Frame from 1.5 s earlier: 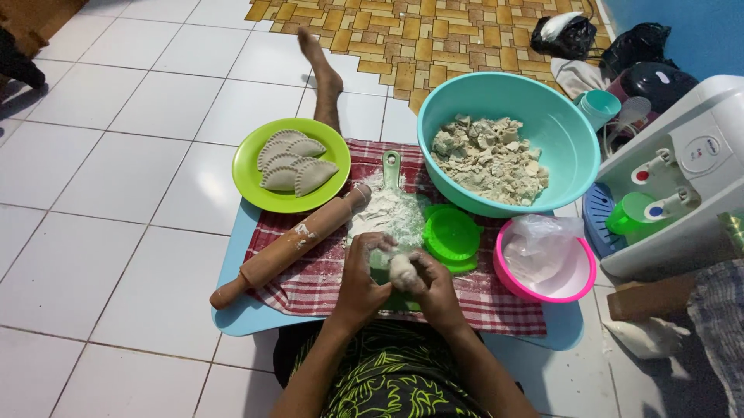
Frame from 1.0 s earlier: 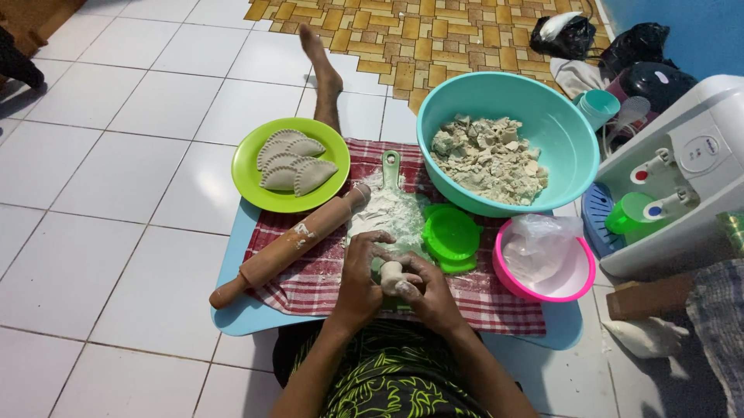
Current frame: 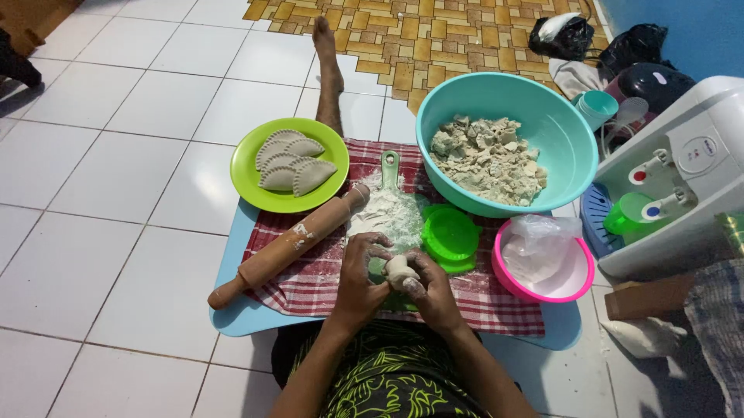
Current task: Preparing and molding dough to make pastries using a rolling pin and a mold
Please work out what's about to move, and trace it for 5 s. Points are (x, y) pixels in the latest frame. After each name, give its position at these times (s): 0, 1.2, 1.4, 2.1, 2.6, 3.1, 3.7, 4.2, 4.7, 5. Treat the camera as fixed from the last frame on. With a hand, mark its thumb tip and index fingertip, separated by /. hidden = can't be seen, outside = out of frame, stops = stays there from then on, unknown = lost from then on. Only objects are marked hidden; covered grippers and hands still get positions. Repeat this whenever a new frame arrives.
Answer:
small ball of dough: (399, 272) (405, 260) (405, 265) (414, 261) (395, 272) (404, 269) (412, 262) (401, 270) (411, 265) (395, 274)
left hand: (407, 270)/(391, 258) (406, 272)/(399, 241) (403, 274)/(409, 245) (407, 273)/(412, 245) (409, 265)/(390, 256) (406, 273)/(396, 256) (406, 274)/(412, 243) (408, 273)/(394, 252) (405, 275)/(406, 254) (403, 264)/(390, 253)
right hand: (402, 281)/(392, 269) (415, 264)/(402, 257) (415, 266)/(402, 260) (423, 259)/(411, 253) (405, 273)/(397, 243) (424, 262)/(412, 240) (427, 257)/(422, 239) (409, 271)/(407, 242) (427, 265)/(421, 240) (407, 275)/(408, 242)

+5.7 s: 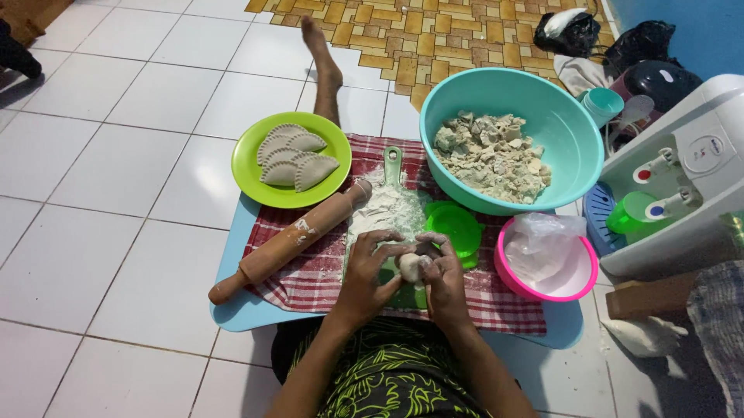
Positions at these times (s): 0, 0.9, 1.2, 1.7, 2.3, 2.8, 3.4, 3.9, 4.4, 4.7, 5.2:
small ball of dough: (410, 267) (396, 268) (414, 255) (391, 271) (405, 259) (400, 259) (413, 260) (406, 260) (401, 259) (394, 261) (402, 264)
left hand: (407, 273)/(411, 248) (407, 273)/(405, 252) (409, 275)/(407, 234) (409, 271)/(390, 256) (410, 282)/(402, 241) (398, 269)/(411, 250) (413, 287)/(416, 237) (409, 280)/(414, 241) (414, 275)/(406, 243) (397, 261)/(401, 253) (408, 286)/(417, 251)
right hand: (428, 258)/(422, 238) (393, 287)/(403, 242) (419, 257)/(420, 234) (393, 275)/(387, 270) (407, 260)/(398, 268) (406, 268)/(394, 267) (422, 258)/(411, 258) (408, 258)/(400, 265) (428, 256)/(400, 276) (410, 262)/(388, 265) (403, 266)/(400, 267)

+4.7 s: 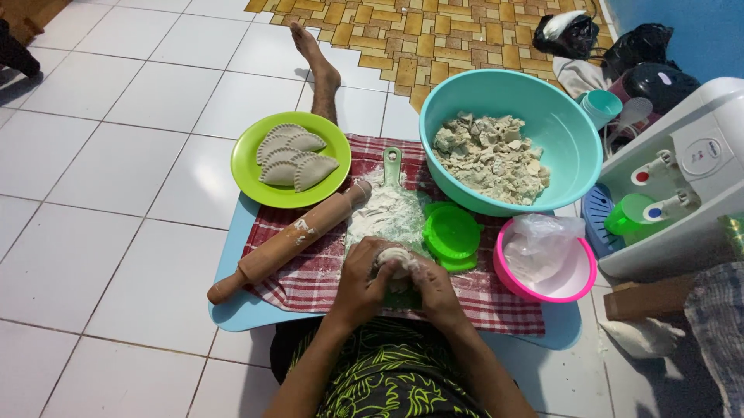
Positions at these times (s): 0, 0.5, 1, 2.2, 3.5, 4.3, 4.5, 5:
left hand: (398, 261)/(402, 253) (409, 287)/(418, 251) (400, 272)/(412, 256) (401, 294)/(416, 254) (419, 282)/(386, 215) (417, 285)/(416, 246) (401, 266)/(409, 247) (405, 299)/(404, 245)
right hand: (411, 263)/(389, 266) (404, 267)/(401, 267) (412, 264)/(397, 269) (401, 274)/(398, 279) (430, 259)/(393, 268) (397, 277)/(391, 269) (388, 286)/(386, 272) (398, 274)/(389, 264)

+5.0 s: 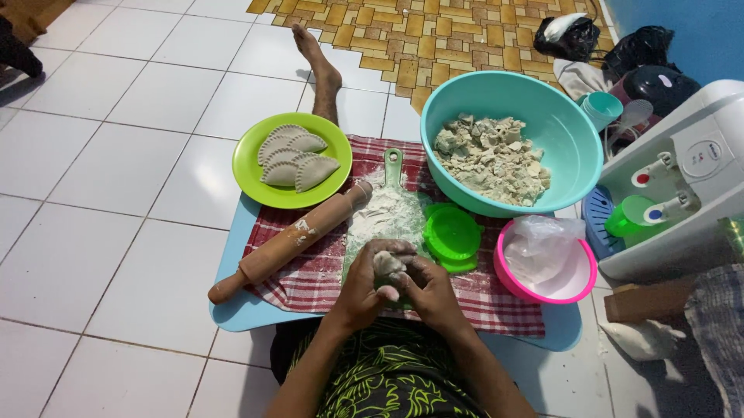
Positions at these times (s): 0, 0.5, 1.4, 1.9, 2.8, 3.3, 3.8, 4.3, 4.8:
small ball of dough: (387, 265) (395, 261) (405, 260) (404, 259) (401, 262) (407, 262) (405, 254) (410, 253) (415, 248)
left hand: (405, 299)/(404, 246) (405, 267)/(414, 248) (415, 284)/(410, 243) (407, 269)/(411, 246) (395, 258)/(409, 250) (413, 274)/(412, 245) (399, 260)/(405, 226) (404, 267)/(405, 242) (408, 264)/(414, 243)
right hand: (398, 275)/(389, 264) (401, 265)/(392, 258) (413, 259)/(404, 254) (409, 260)/(407, 264) (409, 262)/(399, 258) (426, 249)/(403, 264) (421, 254)/(410, 248) (420, 245)/(401, 256) (421, 253)/(404, 251)

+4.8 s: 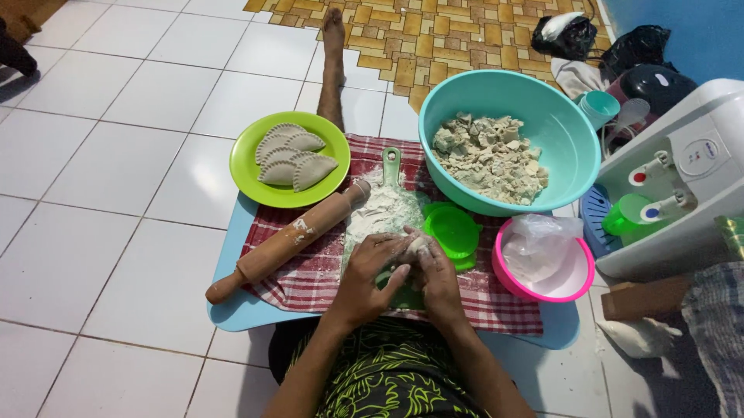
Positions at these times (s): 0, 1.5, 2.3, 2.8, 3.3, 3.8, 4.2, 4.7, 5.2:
small ball of dough: (416, 247) (409, 262) (415, 256) (411, 254) (407, 260) (400, 259) (394, 254) (398, 255) (409, 257)
left hand: (409, 263)/(416, 242) (404, 281)/(410, 228) (408, 277)/(407, 228) (411, 270)/(406, 230) (414, 270)/(413, 245) (404, 263)/(399, 252) (397, 260)/(403, 244) (390, 258)/(400, 245) (403, 269)/(408, 242)
right hand: (422, 252)/(405, 250) (418, 257)/(403, 240) (422, 251)/(409, 238) (417, 253)/(407, 239) (420, 256)/(406, 234) (414, 261)/(396, 237) (405, 269)/(401, 229) (409, 259)/(401, 234) (429, 247)/(409, 234)

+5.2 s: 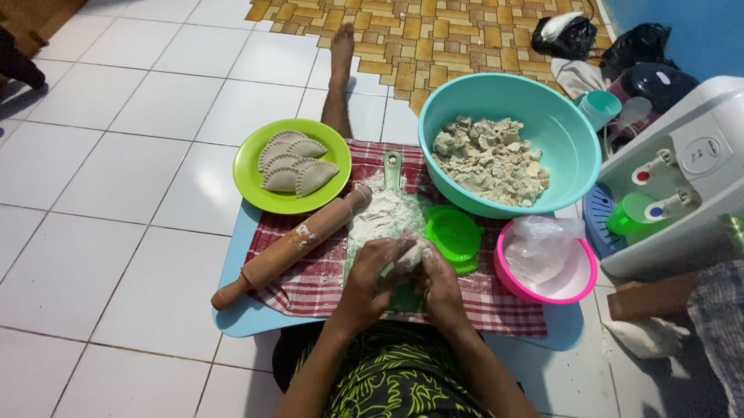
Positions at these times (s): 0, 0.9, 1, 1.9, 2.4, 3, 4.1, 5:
small ball of dough: (408, 258) (417, 262) (418, 261) (420, 263) (424, 261) (422, 267) hidden (415, 259)
left hand: (402, 271)/(406, 243) (409, 268)/(403, 235) (410, 270)/(403, 235) (387, 262)/(391, 235) (386, 268)/(391, 239) (384, 265)/(387, 237) (351, 262)/(342, 216) (408, 275)/(401, 256)
right hand: (427, 248)/(407, 236) (425, 247)/(415, 230) (427, 247)/(417, 231) (434, 241)/(411, 223) (453, 240)/(423, 252) (437, 249)/(425, 249) (419, 290)/(367, 273) (409, 266)/(408, 229)

